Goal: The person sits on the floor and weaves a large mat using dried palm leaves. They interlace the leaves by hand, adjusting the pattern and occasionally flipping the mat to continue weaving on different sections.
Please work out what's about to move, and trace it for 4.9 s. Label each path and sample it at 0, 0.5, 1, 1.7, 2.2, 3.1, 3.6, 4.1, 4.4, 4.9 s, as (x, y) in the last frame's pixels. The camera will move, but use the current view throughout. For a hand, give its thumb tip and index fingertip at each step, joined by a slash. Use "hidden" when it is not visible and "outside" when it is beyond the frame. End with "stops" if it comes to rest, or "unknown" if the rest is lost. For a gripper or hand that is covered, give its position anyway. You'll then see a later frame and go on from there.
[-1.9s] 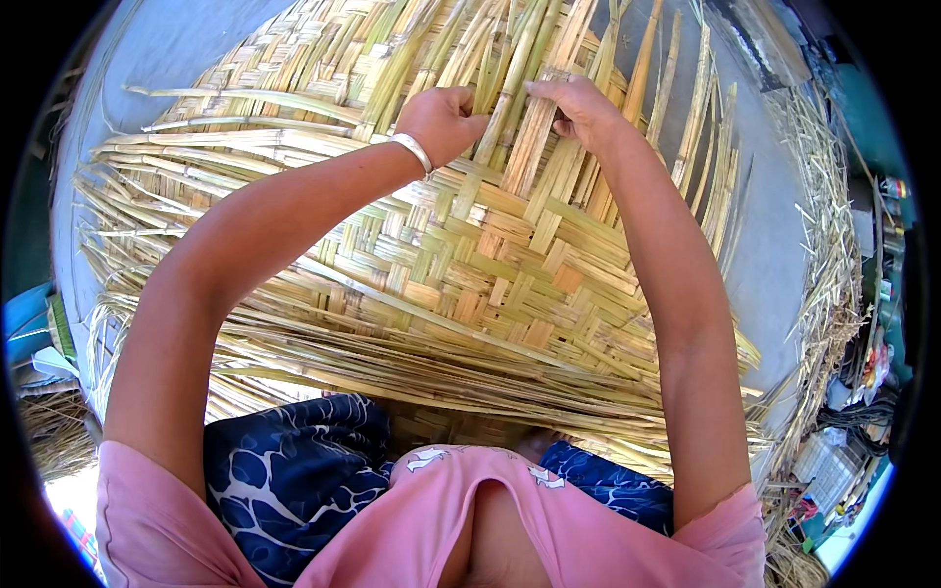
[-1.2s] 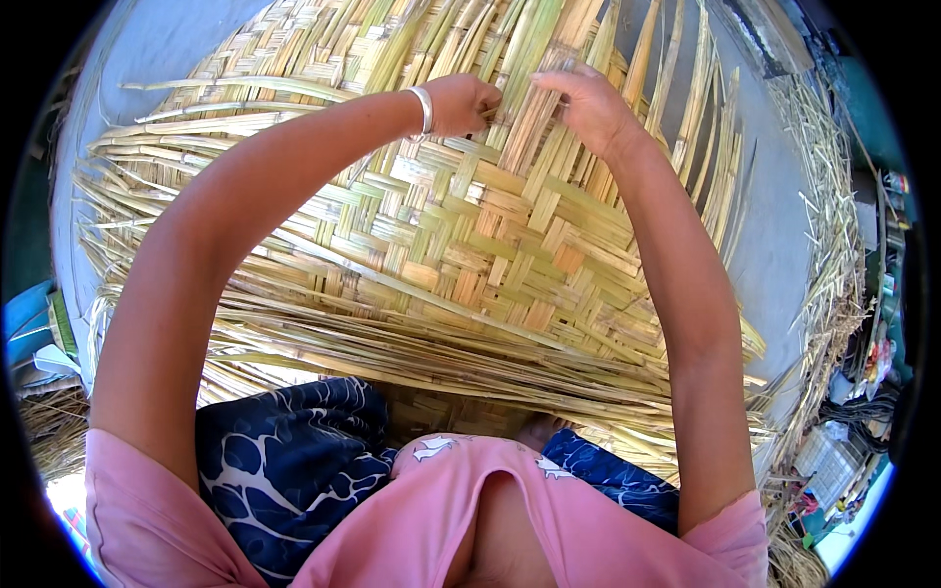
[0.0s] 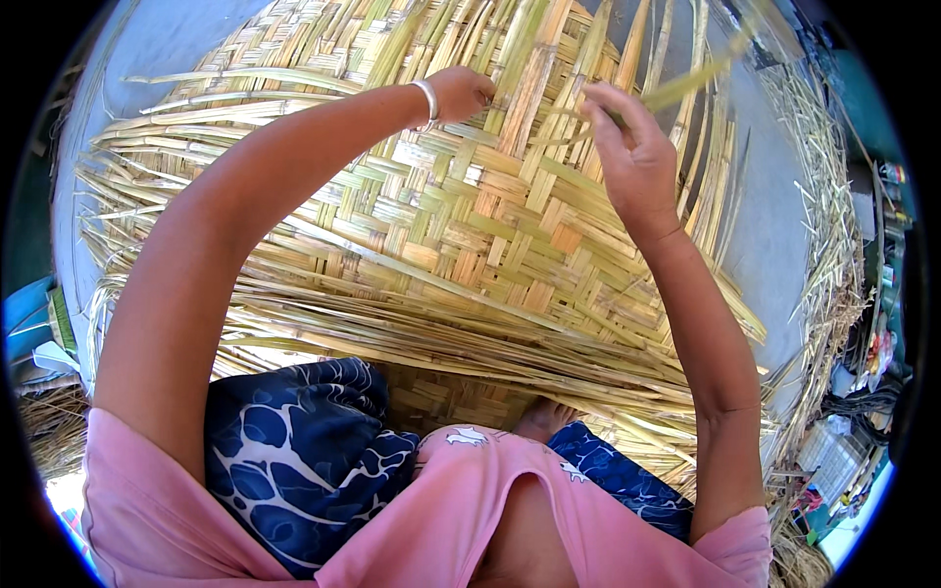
long green palm strip: (595, 113) (566, 150) (530, 154) (515, 156) (571, 178) (604, 86) (584, 98) (586, 103) (586, 101) (594, 102)
pale cream palm strip: (683, 130) (683, 130) (683, 130) (683, 130) (683, 130) (667, 168) (669, 172) (667, 178) (657, 172) (661, 165)
left hand: (481, 102)/(487, 98) (458, 146)/(472, 117) (449, 145)/(460, 102) (440, 163)/(452, 115) (410, 162)/(411, 111) (568, 131)/(547, 129) (565, 136)/(543, 129) (567, 139)/(549, 131) stops
right hand: (599, 114)/(592, 92) (593, 169)/(590, 145) (554, 136)/(569, 145) (556, 144)/(568, 144) (688, 220)/(693, 222) (665, 183)/(676, 172) (655, 168)/(661, 166) (656, 174)/(657, 168) (648, 175)/(657, 164) (654, 162)/(654, 160)

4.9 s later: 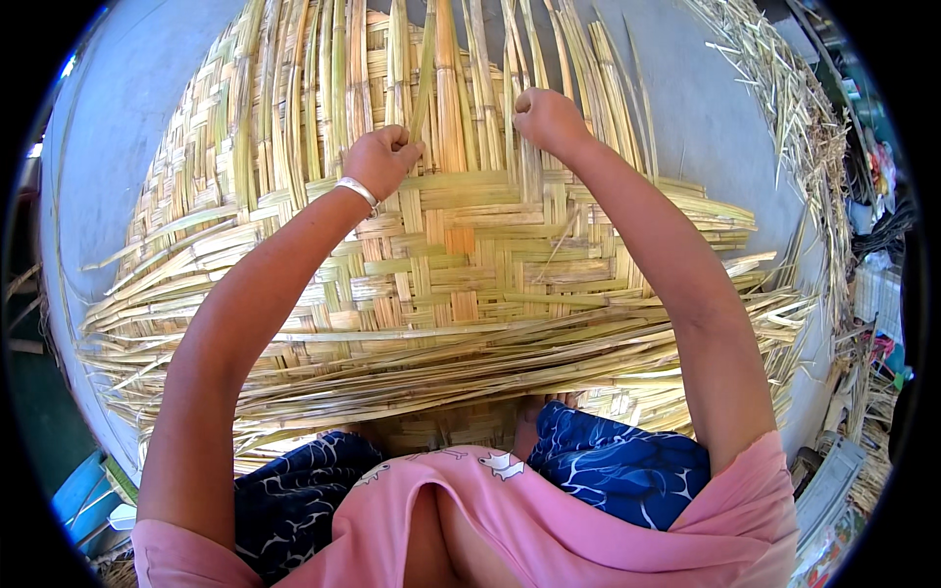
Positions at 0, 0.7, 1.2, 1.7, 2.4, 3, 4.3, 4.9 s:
long green palm strip: (423, 96) (422, 95) (412, 101) (466, 128) (498, 164) (601, 151) (592, 153) (600, 164)
left hand: (420, 146)/(403, 153) (418, 147)/(403, 151) (413, 143)/(405, 135) (433, 153)/(433, 149) (421, 186)/(429, 166) (556, 165)/(535, 159) (536, 148)/(531, 137) (529, 186)/(533, 161)
right hand: (521, 111)/(521, 108) (481, 95)/(495, 91) (489, 74)/(481, 72) (512, 95)/(515, 86) (553, 150)/(552, 145) (650, 157)/(642, 144) (602, 143)/(596, 137) (616, 162)/(613, 158)

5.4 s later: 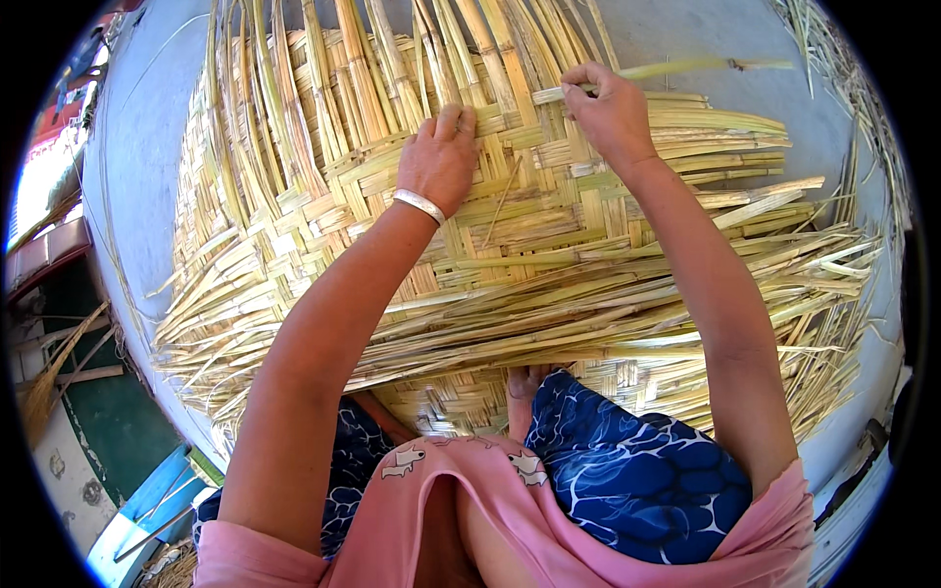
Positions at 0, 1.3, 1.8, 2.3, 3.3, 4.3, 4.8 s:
long green palm strip: (551, 94) (538, 43) (564, 53) (598, 81) hidden (472, 117) (472, 117)
bunch of green palm strips: (518, 260) (518, 260) (518, 260) (518, 260) (526, 257) (532, 130) (483, 117)
thin yellow-green palm strip: hidden hidden hidden hidden (373, 300) (332, 206) (385, 208)
left hand: (478, 145)/(469, 111) (543, 71)/(532, 77) (557, 78)/(541, 77) (556, 83)/(550, 79) (361, 317)/(358, 301) (299, 241)/(316, 252) (345, 265)/(357, 267)
right hand: (571, 88)/(568, 81) (580, 59)/(578, 55) (590, 50)/(585, 45) (635, 62)/(634, 59) (567, 251)/(560, 245) (515, 152)/(515, 154) (483, 135)/(471, 131)

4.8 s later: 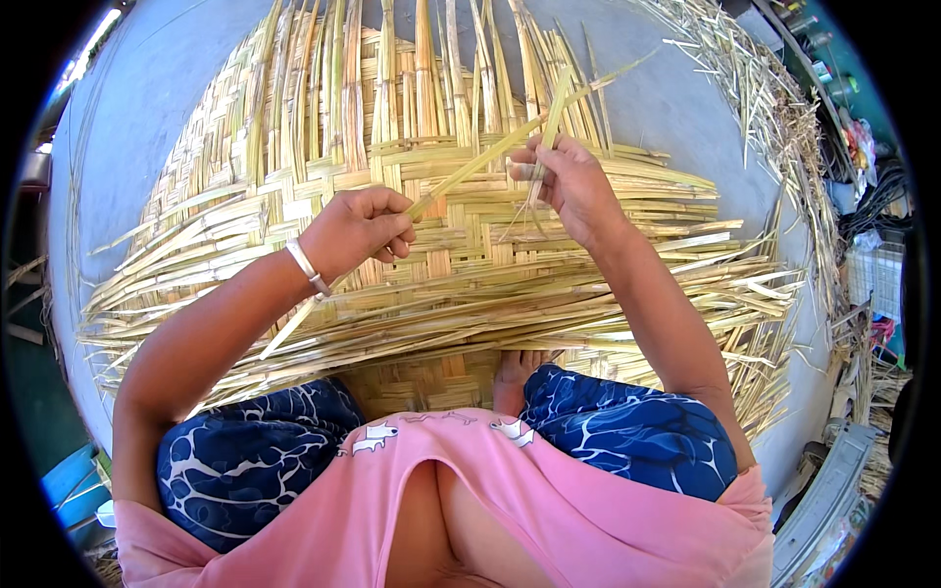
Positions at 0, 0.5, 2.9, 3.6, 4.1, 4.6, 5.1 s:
bunch of green palm strips: (550, 132) (502, 99) hidden (558, 73) (478, 146) (513, 166) (456, 153)
thin yellow-green palm strip: (459, 176) (281, 169) hidden hidden hidden hidden hidden
left hand: (406, 217)/(410, 224) (413, 207)/(411, 199) (697, 159)/(710, 71) (323, 41)/(271, 61) (370, 146)/(363, 128) (462, 205)/(446, 234) (388, 190)/(380, 202)
right hand: (542, 146)/(529, 142) (508, 140)/(502, 148) unknown

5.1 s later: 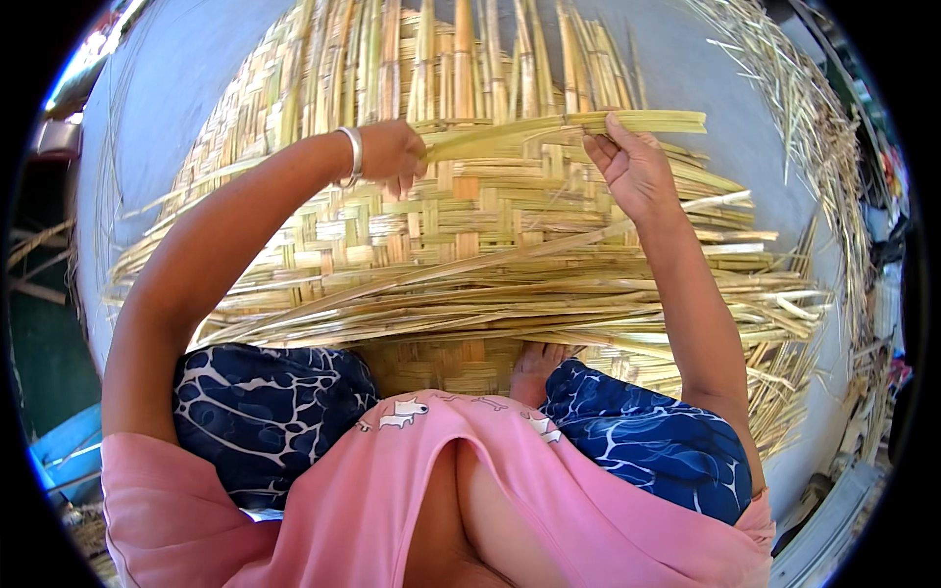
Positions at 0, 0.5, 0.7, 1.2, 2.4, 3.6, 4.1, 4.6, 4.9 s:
bunch of green palm strips: (493, 137) (393, 65) (401, 73) (401, 88) (457, 82) (534, 113) (540, 114) (561, 105) (540, 79)
left hand: (423, 169)/(415, 180) (395, 91)/(397, 101) (406, 94)/(409, 104) (411, 102)/(414, 112) (454, 98)/(459, 101) (457, 115)/(444, 114) (499, 107)/(498, 98) (540, 118)/(526, 115) (533, 104)/(517, 107)
right hand: (612, 116)/(605, 113) (535, 65)/(531, 68) (501, 77)/(511, 71) (487, 76)/(498, 78) (485, 75)/(480, 66) (576, 109)/(573, 103) (587, 115)/(584, 107) (594, 99)/(586, 90) (570, 92)/(572, 83)

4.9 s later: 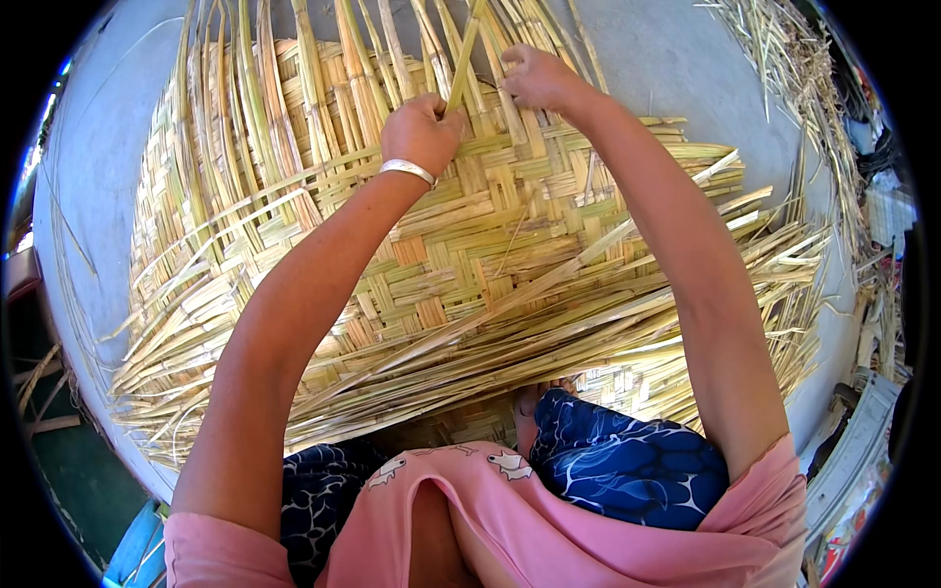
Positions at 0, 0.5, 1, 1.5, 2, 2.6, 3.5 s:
bunch of green palm strips: (459, 76) (443, 73) (442, 73) (468, 82) (495, 112) (501, 92) (530, 122)
left hand: (458, 112)/(441, 120) (451, 110)/(439, 121) (449, 110)/(438, 119) (467, 120)/(452, 120) (463, 121)/(457, 115) (455, 117)/(453, 111) (461, 165)/(456, 132)
right hand: (501, 80)/(501, 65) (481, 77)/(487, 77) (472, 99)/(477, 90) (481, 89)/(472, 79) (547, 103)/(543, 94) (549, 56)/(544, 46) (568, 109)/(568, 101)

